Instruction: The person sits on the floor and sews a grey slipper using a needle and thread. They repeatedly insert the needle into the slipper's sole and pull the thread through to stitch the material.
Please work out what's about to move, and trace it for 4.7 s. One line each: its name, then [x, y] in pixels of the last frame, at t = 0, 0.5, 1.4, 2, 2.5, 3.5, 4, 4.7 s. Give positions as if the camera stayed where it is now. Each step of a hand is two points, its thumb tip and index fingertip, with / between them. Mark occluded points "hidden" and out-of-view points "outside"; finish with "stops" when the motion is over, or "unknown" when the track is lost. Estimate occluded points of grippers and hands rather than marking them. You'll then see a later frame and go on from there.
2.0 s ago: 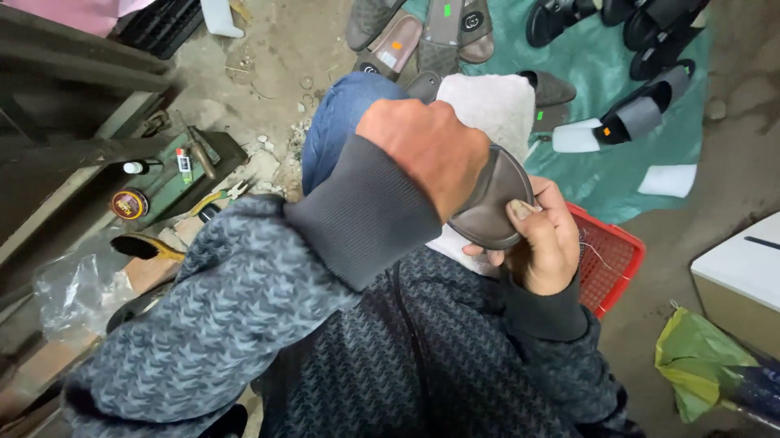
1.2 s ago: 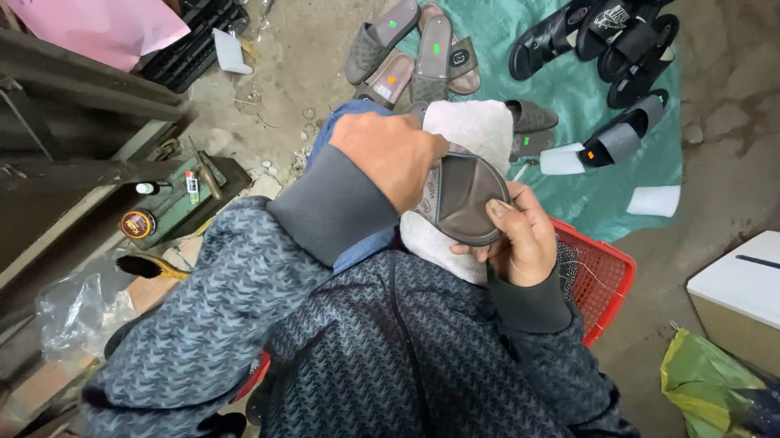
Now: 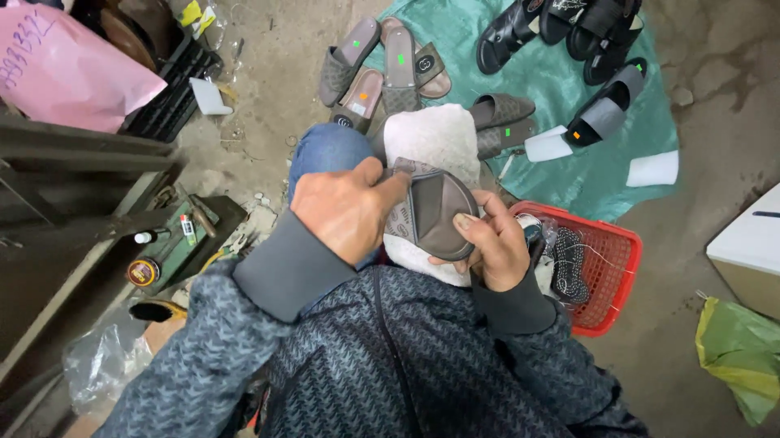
grey patterned slipper: [427, 209] [402, 197] [397, 194] [401, 191] [392, 204] [386, 216] stops
stitching awl: [412, 178] [389, 213] [383, 194] [392, 190] [353, 213] [360, 229] [358, 234] [346, 246]
black sewing thread: hidden hidden [483, 230] [483, 230] [483, 230] [468, 207] [411, 218] hidden
left hand: [389, 190]/[404, 185] [368, 239]/[382, 197] [363, 206]/[382, 189] [386, 198]/[395, 188] [356, 220]/[360, 211] [357, 234]/[357, 226] [371, 251]/[365, 230] [374, 252]/[342, 256]
right hand: [466, 221]/[461, 201] [412, 252]/[424, 192] [401, 250]/[414, 202] [408, 244]/[419, 197] [377, 281]/[403, 208] [458, 238]/[451, 239] [418, 224]/[400, 199] [407, 253]/[379, 193]

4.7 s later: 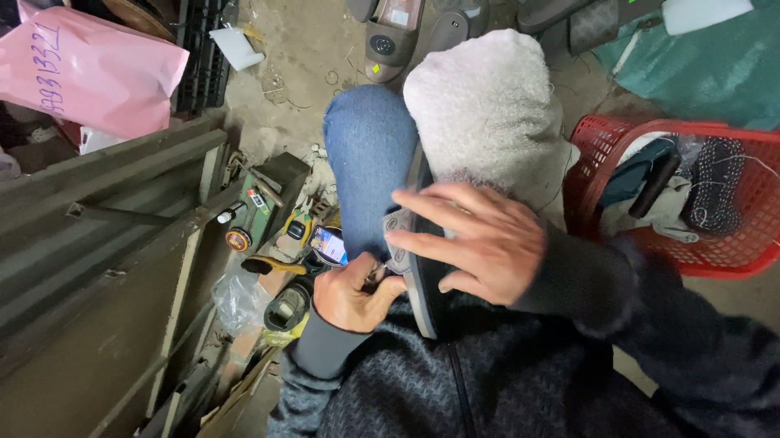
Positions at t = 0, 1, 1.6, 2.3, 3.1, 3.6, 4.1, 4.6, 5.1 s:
grey patterned slipper: [414, 243] [408, 256] [410, 248] [414, 247] [412, 268] [407, 255] [410, 249] stops
stitching awl: [377, 274] [373, 275] [347, 290] [370, 279] [364, 288] [358, 313] [345, 318] [368, 313] [364, 318]
black sewing thread: hidden hidden hidden hidden hidden [387, 284] [392, 280] [412, 277] [489, 145]
left hand: [408, 279]/[375, 283] [400, 277]/[377, 291] [350, 296]/[340, 286] [385, 289]/[368, 285] [388, 306]/[358, 313] [348, 333]/[348, 338] [338, 336]/[343, 332] [360, 329]/[356, 340] [355, 335]/[355, 344]
right hand: [444, 282]/[395, 228] [421, 286]/[395, 236] [435, 274]/[389, 230] [444, 278]/[398, 235] [435, 287]/[390, 227] [432, 280]/[384, 231] [491, 279]/[486, 261] [494, 347]/[494, 369] [395, 335]/[387, 307]

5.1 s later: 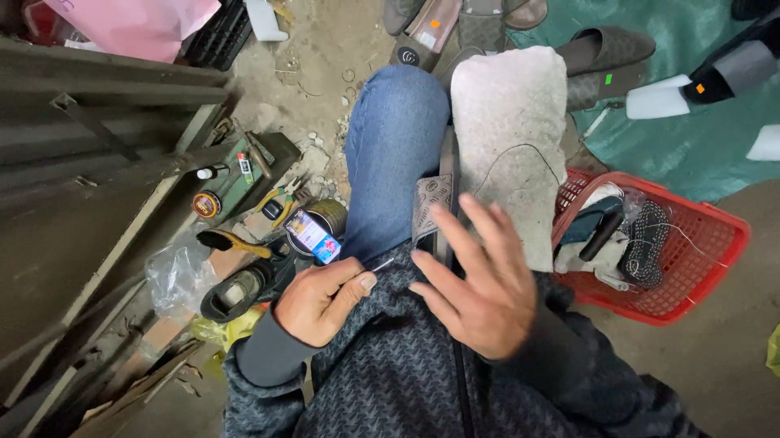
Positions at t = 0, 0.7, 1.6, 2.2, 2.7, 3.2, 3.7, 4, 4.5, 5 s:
grey patterned slipper: [436, 207] [437, 207] [472, 214] [505, 209] [511, 212] [504, 212] [490, 214] [491, 207] [484, 208] [493, 202]
stitching awl: [378, 268] [386, 248] [488, 316] [569, 312] [469, 201] [481, 205] [484, 211] [493, 219] [486, 224] [475, 220]
black sewing thread: [518, 148] [511, 149] [533, 156] [533, 156] [533, 160] [533, 165] [534, 163] [541, 158] [537, 165] [525, 162]
left hand: [367, 281]/[360, 294] [411, 261]/[402, 231] [485, 291]/[483, 283] [558, 291]/[570, 282] [481, 206]/[482, 186] [473, 215]/[481, 196] [481, 209]/[476, 203] [484, 213]/[481, 209] [484, 234]/[481, 240] [488, 227]/[501, 233]
right hand: [416, 284]/[420, 251] [431, 304]/[454, 219] [498, 279]/[504, 243] [551, 282]/[551, 263] [541, 295]/[540, 281] [522, 297]/[518, 274] [539, 268]/[523, 250] [539, 270]/[534, 247] [522, 269]/[507, 250] [547, 237]/[537, 234]

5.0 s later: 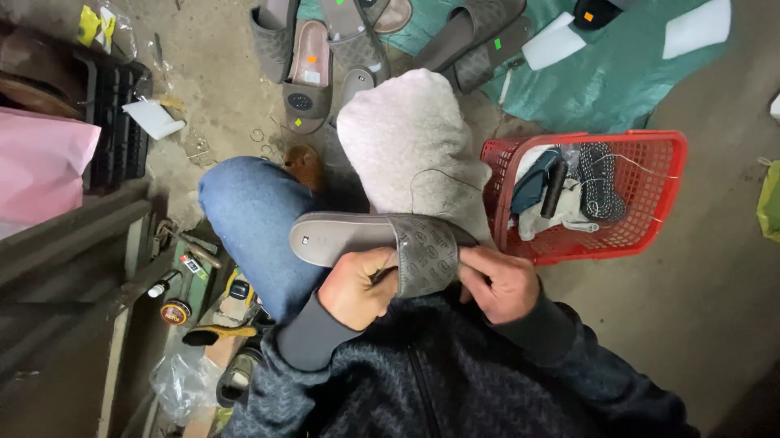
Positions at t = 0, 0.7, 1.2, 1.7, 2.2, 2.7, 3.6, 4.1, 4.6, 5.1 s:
grey patterned slipper: [396, 246] [398, 230] [380, 240] [333, 246] [334, 248] [315, 264] [311, 280] [329, 301] [350, 285] [359, 284]
stitching awl: [385, 273] [470, 277] [376, 301] [277, 326] [304, 309] [280, 339] [255, 333] [236, 260] [307, 326] [336, 267]
black sewing thread: [429, 172] [422, 162] [375, 217] [327, 272] [351, 261] [352, 222] [307, 272] [378, 253] [448, 235] [443, 244]
left hand: [400, 272]/[413, 275] [466, 252]/[474, 247] [352, 259]/[367, 250] [291, 300]/[305, 278] [331, 293]/[333, 283] [290, 299]/[304, 288] [265, 294]/[283, 318] [250, 279]/[237, 257] [281, 369]/[295, 338] [325, 306]/[326, 282]
right hand: [457, 258]/[448, 259] [470, 258]/[473, 250] [411, 274]/[408, 241] [368, 234]/[339, 203] [617, 293]/[599, 294] [370, 234]/[364, 211] [364, 303]/[314, 282] [351, 340]/[374, 230] [377, 318]/[395, 247] [372, 319]/[393, 251]

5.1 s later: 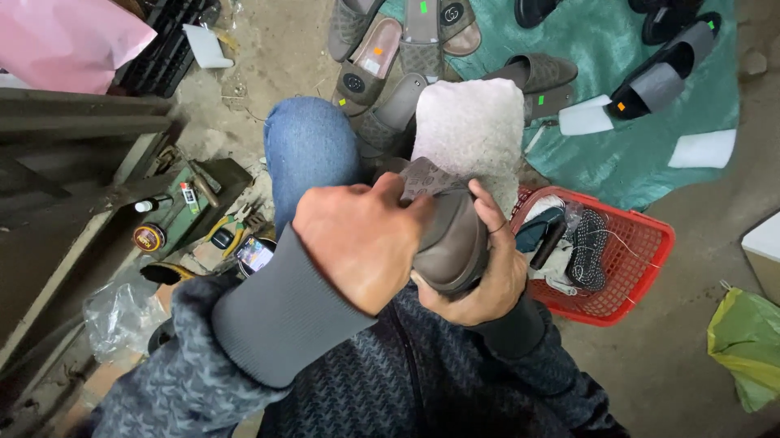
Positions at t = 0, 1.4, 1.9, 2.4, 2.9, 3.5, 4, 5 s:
grey patterned slipper: [441, 221] [472, 221] [414, 201] [409, 189] [405, 187] [395, 184] [396, 187] [392, 211]
stitching awl: [429, 197] hidden [401, 211] [412, 196] [427, 186] [428, 185] [410, 189] [355, 217]
black sewing thread: [497, 229] hidden [541, 222] [541, 222] [541, 222] [541, 222] [541, 222] [418, 194]
left hand: [405, 228]/[413, 208] [447, 204]/[442, 205] [377, 240]/[395, 214] [381, 217]/[410, 194] [395, 203]/[429, 183] [410, 199]/[427, 183] [398, 205]/[417, 188] [369, 208]/[378, 198]
right hand: [418, 269]/[484, 201] [491, 252]/[488, 208] [416, 269]/[444, 205] [428, 248]/[451, 196] [432, 231]/[449, 194] [425, 228]/[443, 194] [421, 226]/[440, 189] [440, 182]/[438, 174]

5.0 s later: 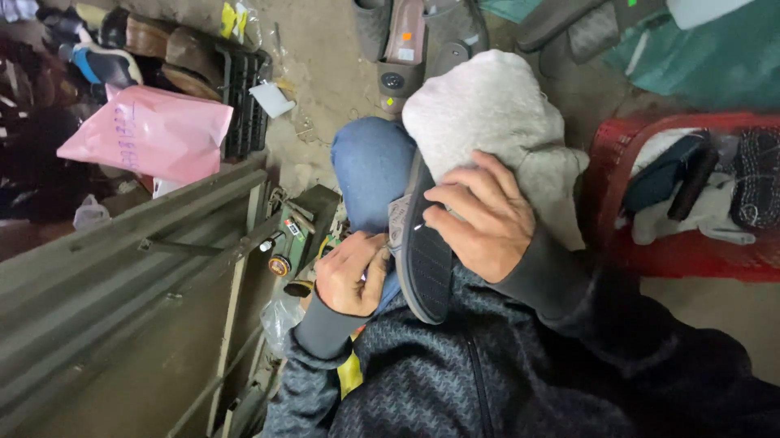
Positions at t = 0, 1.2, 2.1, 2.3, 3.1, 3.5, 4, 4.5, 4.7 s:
grey patterned slipper: [418, 237] [437, 205] [427, 210] [432, 211] stops
stitching awl: [369, 268] [381, 243] [370, 237] [373, 238] [342, 290] [353, 286] [356, 305] [373, 305] [377, 311]
black sewing thread: [429, 223] [441, 200] [445, 191] [457, 190] [380, 256] [392, 257] [394, 272] [399, 265] [405, 267]
left hand: [381, 254]/[387, 242] [378, 242]/[368, 238] [376, 242]/[367, 230] [377, 240]/[360, 240] [358, 287]/[331, 299] [375, 289]/[352, 290] [369, 292]/[370, 282] [391, 288]/[396, 285] [396, 295]/[403, 292]
right hand: [437, 215]/[431, 208] [450, 215]/[428, 197] [495, 194]/[465, 178] [511, 196]/[481, 186] [472, 214]/[438, 196] [456, 260]/[443, 278] [402, 289]/[375, 260] [423, 289]/[397, 264] [409, 287]/[389, 272]

